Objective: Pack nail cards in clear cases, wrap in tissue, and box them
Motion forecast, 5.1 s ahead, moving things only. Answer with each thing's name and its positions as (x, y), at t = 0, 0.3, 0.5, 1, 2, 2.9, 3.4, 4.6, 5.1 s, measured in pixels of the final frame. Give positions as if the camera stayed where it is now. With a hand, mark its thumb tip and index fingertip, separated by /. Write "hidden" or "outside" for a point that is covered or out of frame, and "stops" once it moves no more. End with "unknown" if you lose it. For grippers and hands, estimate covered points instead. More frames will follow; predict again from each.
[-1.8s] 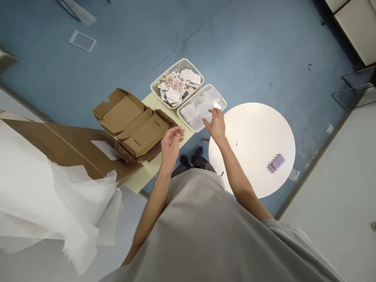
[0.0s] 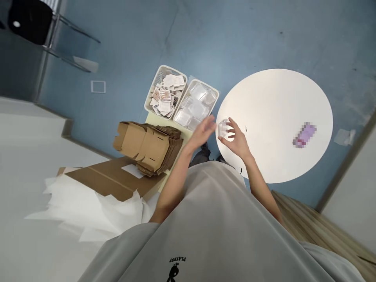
clear plastic case: (223, 129) (202, 115) (198, 115) (208, 116) (263, 158) (254, 163) (259, 165) (273, 174) (272, 160)
right hand: (220, 138)/(228, 116) (197, 124)/(203, 99) (193, 124)/(200, 99) (204, 126)/(214, 100) (257, 162)/(269, 150) (245, 170)/(257, 156) (252, 173)/(258, 159) (276, 180)/(272, 175) (276, 163)/(269, 160)

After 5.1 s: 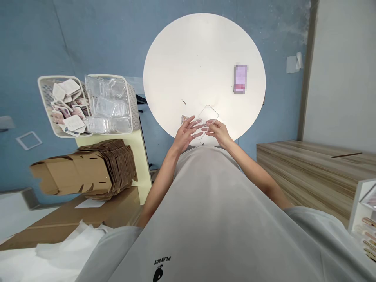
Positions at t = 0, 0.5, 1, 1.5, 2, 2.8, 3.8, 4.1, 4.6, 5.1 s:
clear plastic case: (205, 120) (214, 122) (219, 119) (208, 116) (208, 119) (199, 125) (169, 95) stops
nail card: (184, 120) (185, 120) (189, 121) (202, 121) (204, 127) (199, 125) (169, 95) stops
left hand: (196, 127)/(195, 117) (190, 123)/(181, 119) (190, 120)/(185, 119) (200, 123)/(194, 123) (203, 129)/(197, 121) (197, 128)/(192, 121) (147, 147)/(148, 143) (163, 153)/(163, 149) (167, 191)/(165, 186) (122, 264)/(111, 269)
right hand: (206, 121)/(207, 122) (217, 119)/(218, 123) (222, 117)/(222, 120) (212, 112)/(212, 116) (213, 116)/(210, 114) (197, 131)/(201, 120) (174, 97)/(176, 93) (172, 107)/(174, 105) (150, 163)/(155, 157) outside/(98, 262)

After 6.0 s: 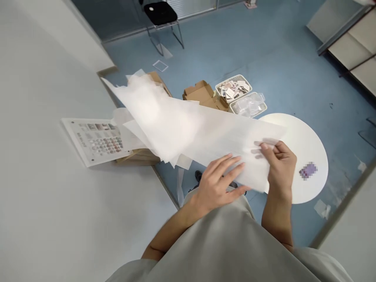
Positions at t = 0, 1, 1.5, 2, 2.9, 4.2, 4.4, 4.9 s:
clear plastic case: (268, 132) (268, 132) (268, 132) (268, 132) (266, 132) (260, 151) (265, 152) hidden
nail card: (268, 132) (268, 132) (268, 132) (268, 132) (266, 132) (260, 151) (265, 152) hidden
white tissue sheet: (229, 143) (278, 172) (271, 172) (268, 169) (263, 162) (267, 169) (271, 170) (268, 174)
left hand: (244, 182)/(248, 165) (263, 146)/(259, 142) (259, 148)/(258, 146) (257, 152)/(258, 147) (265, 134)/(262, 130) (252, 148)/(252, 148) (259, 151)/(260, 150) (263, 165)/(264, 164)
right hand: (261, 145)/(262, 142) (317, 191)/(312, 191) (299, 193)/(299, 194) (278, 177)/(281, 174) (262, 135)/(265, 134) (254, 156)/(254, 153) (261, 155)/(257, 154) (268, 163)/(263, 165)

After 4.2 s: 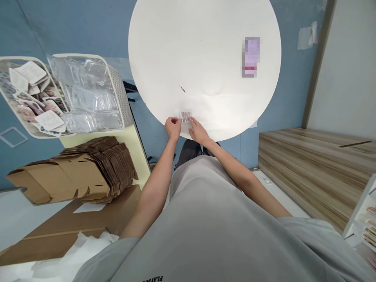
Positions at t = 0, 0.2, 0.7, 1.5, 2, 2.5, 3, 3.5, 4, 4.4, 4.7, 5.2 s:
white tissue sheet: (214, 119) (217, 117) (220, 119) (219, 118) (224, 118) (220, 117) (224, 115) (231, 118) (216, 115) (221, 114) (226, 113) (219, 113)
left hand: (179, 120)/(179, 120) (186, 119)/(186, 115) (206, 122)/(207, 117) (201, 117)/(197, 115) (217, 119)/(212, 114) (206, 120)/(204, 115) (214, 118)/(211, 112) (223, 119)/(223, 113) (207, 119)/(204, 116) (217, 117)/(213, 114) (225, 118)/(224, 114) (215, 117)/(213, 113)
right hand: (190, 128)/(188, 119) (192, 122)/(190, 118) (209, 112)/(209, 115) (206, 120)/(205, 117) (217, 117)/(216, 117) (216, 119)/(214, 115) (219, 117)/(217, 116) (232, 117)/(230, 116) (218, 119)/(215, 119) (221, 118)/(217, 116) (230, 116)/(227, 116) (219, 116)/(220, 116)

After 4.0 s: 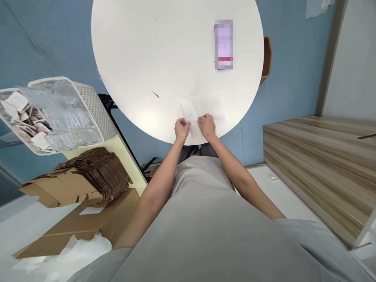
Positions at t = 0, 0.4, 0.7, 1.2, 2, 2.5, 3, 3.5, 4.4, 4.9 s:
white tissue sheet: (199, 117) (202, 115) (208, 114) (200, 114) (196, 116) (139, 89) (136, 85) (137, 82) stops
clear plastic case: hidden hidden hidden hidden hidden hidden (44, 146) (55, 143) (135, 120) (89, 120)
left hand: (188, 122)/(186, 119) (197, 120)/(192, 117) (207, 119)/(205, 115) (195, 119)/(193, 116) (192, 120)/(191, 115) (135, 99)/(132, 93) (100, 123)/(95, 116) (70, 141)/(44, 141) (85, 120)/(65, 113) (43, 134)/(19, 140)
right hand: (200, 121)/(197, 121) (202, 120)/(199, 118) (210, 117)/(209, 116) (199, 118)/(202, 117) (197, 117)/(200, 115) (137, 86)/(144, 84) (135, 82)/(140, 78) (105, 120)/(116, 118) (137, 121)/(147, 116) (91, 122)/(107, 117)

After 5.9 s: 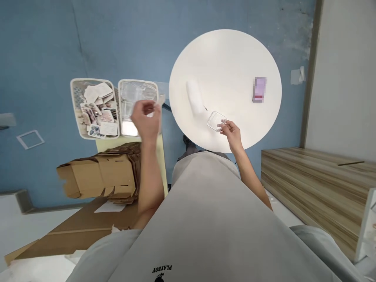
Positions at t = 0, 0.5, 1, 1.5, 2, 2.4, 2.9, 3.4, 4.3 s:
clear plastic case: (216, 121) (243, 132) (237, 139) (244, 140) (246, 143) (247, 150) (212, 148) (198, 147) (227, 132)
nail card: (157, 105) (215, 128) (228, 131) (228, 131) (228, 131) (228, 131) (217, 128) (213, 128) (226, 139)
left hand: (155, 108)/(152, 103) (217, 133)/(217, 130) (241, 143)/(235, 130) (247, 141)/(243, 132) (250, 149)/(245, 137) (242, 150)/(240, 138) (214, 146)/(211, 145) (198, 145)/(196, 145) (227, 130)/(224, 129)
right hand: (221, 123)/(220, 122) (248, 134)/(244, 132) (242, 141)/(237, 134) (244, 150)/(243, 134) (247, 153)/(245, 137) (260, 145)/(248, 140) (218, 130)/(218, 129) (212, 128)/(213, 124) (229, 137)/(229, 134)

